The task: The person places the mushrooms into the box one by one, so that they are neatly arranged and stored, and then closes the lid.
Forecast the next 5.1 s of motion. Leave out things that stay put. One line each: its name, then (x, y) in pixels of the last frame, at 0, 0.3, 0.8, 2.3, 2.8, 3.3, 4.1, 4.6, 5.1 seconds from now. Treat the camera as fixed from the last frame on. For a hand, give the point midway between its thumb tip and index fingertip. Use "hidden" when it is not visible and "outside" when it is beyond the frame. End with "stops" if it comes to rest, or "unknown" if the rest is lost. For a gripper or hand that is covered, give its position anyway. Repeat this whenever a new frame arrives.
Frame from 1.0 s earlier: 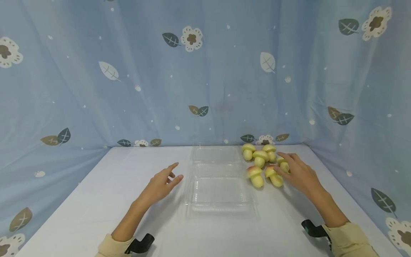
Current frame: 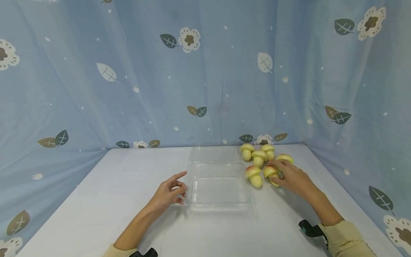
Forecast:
yellow toy mushroom with red-tipped cap: (272, 176) (272, 175) (272, 174) (272, 170) (269, 167) (265, 165) (255, 161) (247, 160) (240, 161)
right hand: (270, 172) (269, 173) (271, 175) (271, 171) (268, 168) (265, 166) (254, 162) (245, 162) (238, 163)

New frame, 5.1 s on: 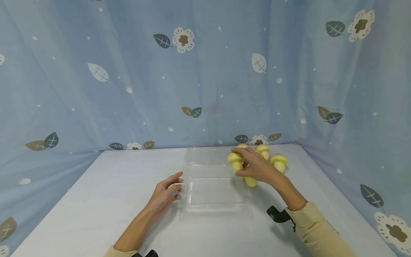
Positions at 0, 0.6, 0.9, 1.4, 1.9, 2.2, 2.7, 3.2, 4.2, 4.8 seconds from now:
yellow toy mushroom with red-tipped cap: (236, 161) (229, 162) (223, 163) (212, 165) (206, 167) (201, 172) (196, 178) (196, 178) (195, 182) (195, 181)
right hand: (233, 163) (226, 164) (220, 165) (209, 168) (202, 170) (196, 175) (192, 180) (191, 180) (192, 180) (196, 178)

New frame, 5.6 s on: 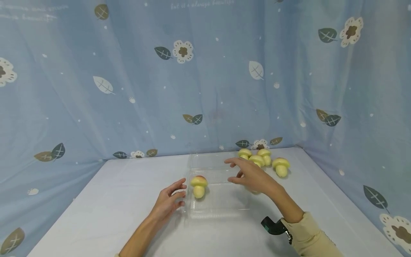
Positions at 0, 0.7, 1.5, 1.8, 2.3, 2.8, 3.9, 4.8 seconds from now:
right hand: (225, 173) (243, 173) (248, 176) stops

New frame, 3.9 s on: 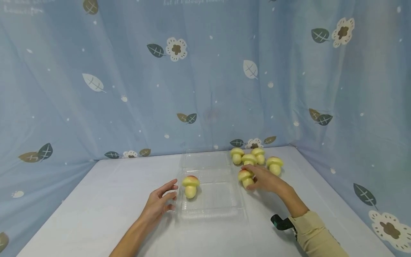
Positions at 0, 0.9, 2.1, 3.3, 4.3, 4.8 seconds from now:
yellow toy mushroom with red-tipped cap: (246, 178) (246, 175) (245, 170) (238, 169) (221, 171) (214, 176)
right hand: (244, 179) (244, 177) (243, 171) (236, 170) (217, 173) (210, 179)

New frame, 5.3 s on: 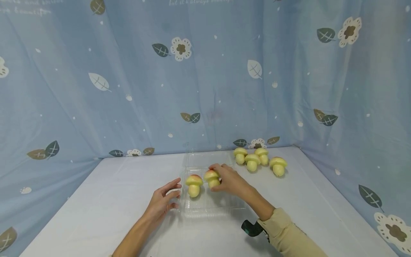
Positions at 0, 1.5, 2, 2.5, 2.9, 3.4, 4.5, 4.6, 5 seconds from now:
right hand: (208, 181) (209, 185) (210, 185) (219, 173) (242, 163) (261, 159) (276, 159) stops

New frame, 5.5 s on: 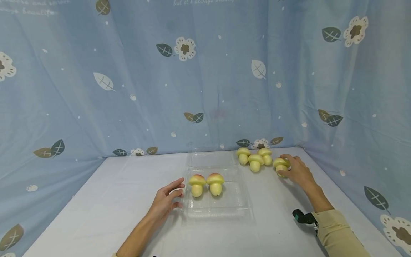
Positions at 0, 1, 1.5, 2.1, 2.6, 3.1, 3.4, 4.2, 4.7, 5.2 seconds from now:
yellow toy mushroom with red-tipped cap: (281, 167) (280, 166) (280, 167) (280, 166) (279, 165) (275, 162) (271, 162) (259, 164) (254, 165) (248, 167)
right hand: (280, 165) (281, 167) (280, 167) (280, 166) (279, 166) (275, 163) (271, 162) (259, 165) (254, 166) (247, 169)

